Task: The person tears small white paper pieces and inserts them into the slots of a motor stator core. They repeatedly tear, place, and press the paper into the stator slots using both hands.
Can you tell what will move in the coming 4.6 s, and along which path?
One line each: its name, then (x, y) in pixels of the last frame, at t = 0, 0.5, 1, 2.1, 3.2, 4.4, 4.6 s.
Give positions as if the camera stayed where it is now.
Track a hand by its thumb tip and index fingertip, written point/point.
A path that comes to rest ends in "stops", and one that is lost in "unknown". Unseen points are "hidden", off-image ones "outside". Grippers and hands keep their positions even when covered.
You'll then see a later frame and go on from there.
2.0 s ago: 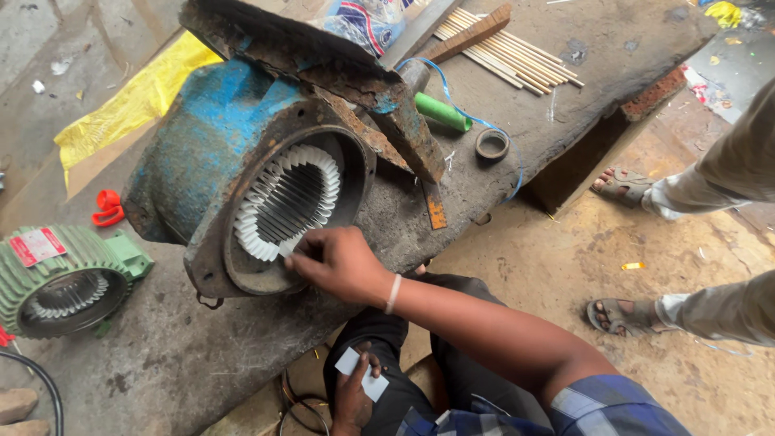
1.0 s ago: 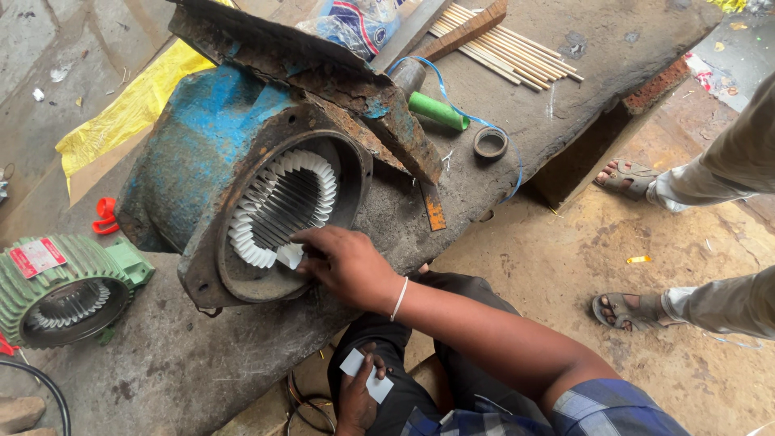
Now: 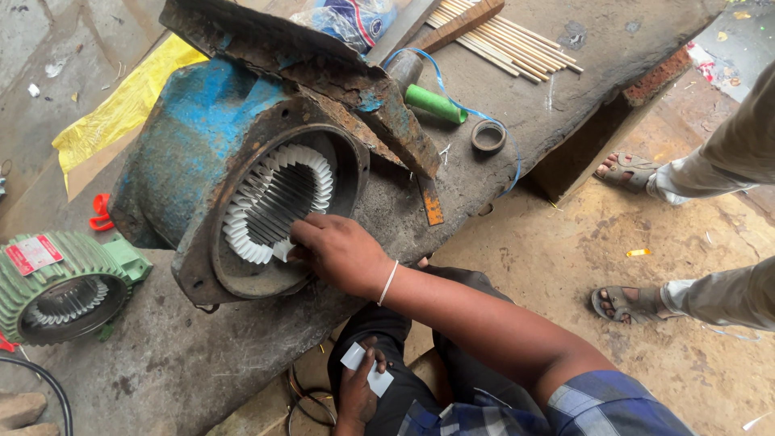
small white paper piece: (367, 369) (368, 371) (361, 364) (394, 346) (303, 247) (376, 369) (382, 366)
left hand: (373, 343)/(378, 334) (367, 346)/(371, 331) (340, 351)/(362, 326) (385, 359)/(381, 334) (364, 342)/(359, 333) (371, 381)/(373, 354) (370, 377)/(370, 354)
right hand: (291, 257)/(300, 242) (292, 248)/(301, 230) (341, 314)/(353, 298) (389, 370)/(384, 337) (293, 233)/(301, 235) (378, 393)/(370, 361) (387, 394)/(382, 360)

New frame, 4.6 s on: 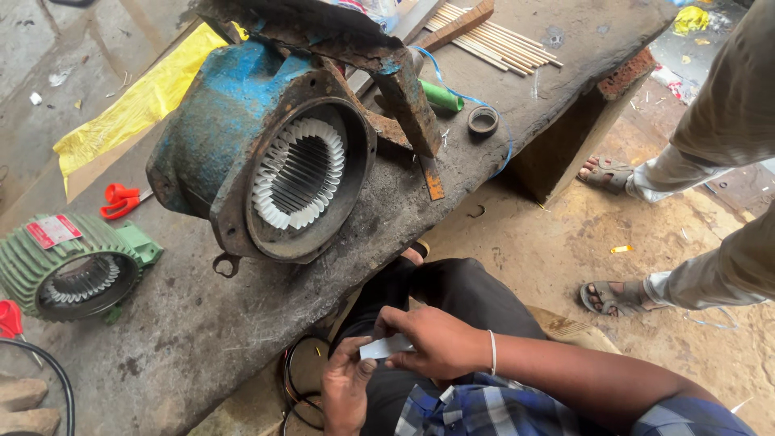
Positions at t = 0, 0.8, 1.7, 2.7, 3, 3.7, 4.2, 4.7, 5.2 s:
small white paper piece: (385, 346) (350, 326) (298, 240) (297, 236) (283, 241) (286, 246) (282, 246) (290, 239) (277, 240)
left hand: (372, 360)/(371, 340) (332, 337)/(329, 324) (275, 137)/(242, 91) (277, 130)/(252, 108) (273, 130)/(248, 110) (258, 138)/(233, 129) (253, 139)/(230, 132) (253, 141)/(229, 132) (262, 134)/(235, 125)
right hand: (392, 367)/(386, 337) (349, 349)/(345, 311) (300, 238)/(305, 238) (285, 251)/(293, 240) (277, 243)/(291, 244) (286, 249)/(307, 255) (280, 252)/(294, 251) (290, 263)/(301, 221) (278, 257)/(288, 202)

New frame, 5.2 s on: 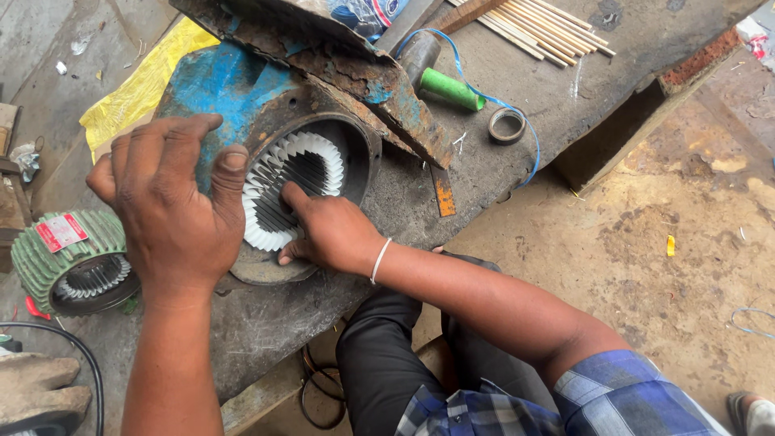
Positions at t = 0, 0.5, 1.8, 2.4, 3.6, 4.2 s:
rusty metal ruler: (443, 190) (443, 190) (443, 190) (443, 190) (456, 183) (330, 174)
left hand: (241, 151)/(218, 132) (242, 131)/(223, 113) (324, 208)/(308, 201) (314, 197)/(300, 191) (462, 199)/(461, 180) (315, 180)/(308, 175)
right hand: (281, 258)/(291, 200) (324, 254)/(334, 212) (449, 281)/(461, 268) (443, 287)/(445, 272) (444, 299)/(445, 287) (440, 299)/(442, 289)

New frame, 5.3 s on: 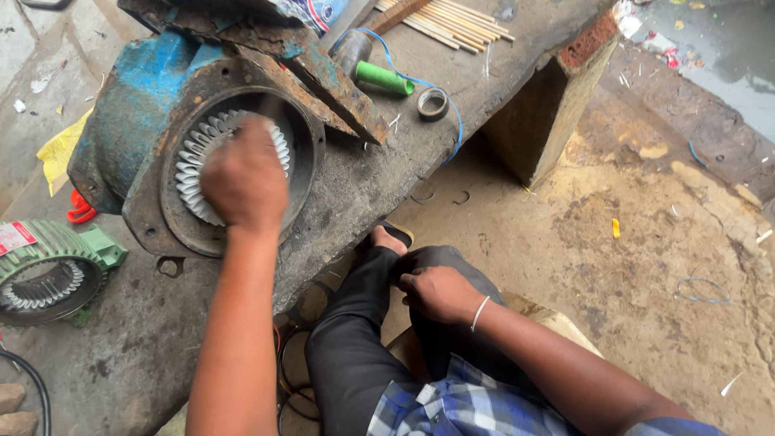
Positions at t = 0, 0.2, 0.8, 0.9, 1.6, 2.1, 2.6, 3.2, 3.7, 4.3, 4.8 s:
rusty metal ruler: (266, 117) (277, 117) (278, 112) (300, 129) (308, 147) hidden hidden (305, 150) (309, 180) (271, 212) (225, 248)
left hand: (271, 119)/(266, 125) (274, 119)/(266, 132) (287, 121)/(285, 132) (290, 125)/(285, 135) (297, 143)/(292, 155) (299, 145)/(296, 150) (294, 160)/(287, 167) (305, 155)/(294, 165) (291, 173)/(288, 176) (294, 184)/(291, 188) (225, 250)/(223, 246)

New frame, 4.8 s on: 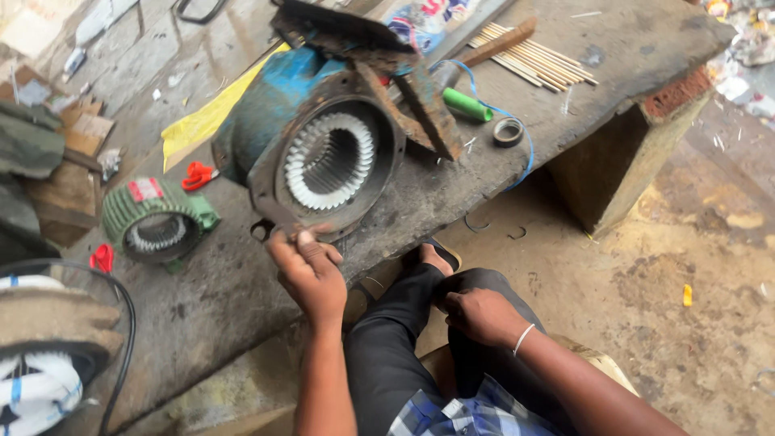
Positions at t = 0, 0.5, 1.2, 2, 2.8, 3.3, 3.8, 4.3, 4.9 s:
rusty metal ruler: (309, 230) (418, 306) (349, 172) (352, 203) (344, 161) (376, 96) (382, 94) (390, 90) (400, 86)
left hand: (309, 231)/(308, 228) (416, 314)/(429, 315) (390, 310)/(392, 296) (393, 315)/(392, 299) (394, 311)/(392, 294) (399, 311)/(399, 298) (395, 310)/(396, 296) (400, 312)/(401, 299) (398, 316)/(399, 303)
right hand: (445, 321)/(444, 307) (419, 309)/(403, 309) (349, 178)/(359, 161) (350, 196)/(376, 178) (347, 163)/(366, 151) (378, 109)/(386, 110) (380, 101)/(383, 116) (388, 101)/(392, 114) (400, 100)/(401, 114)

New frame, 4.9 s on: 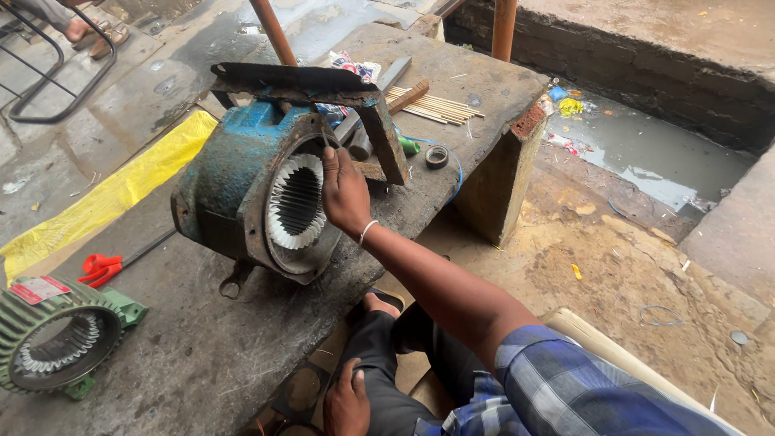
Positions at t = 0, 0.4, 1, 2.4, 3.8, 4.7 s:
rusty metal ruler: (327, 140) hidden hidden (310, 194) (313, 248) (315, 245)
left hand: (362, 366)/(358, 353) (366, 367)/(363, 356) (360, 365)/(358, 345) (374, 371)/(369, 361) stops
right hand: (331, 151)/(330, 165) (350, 148)/(339, 178) unknown

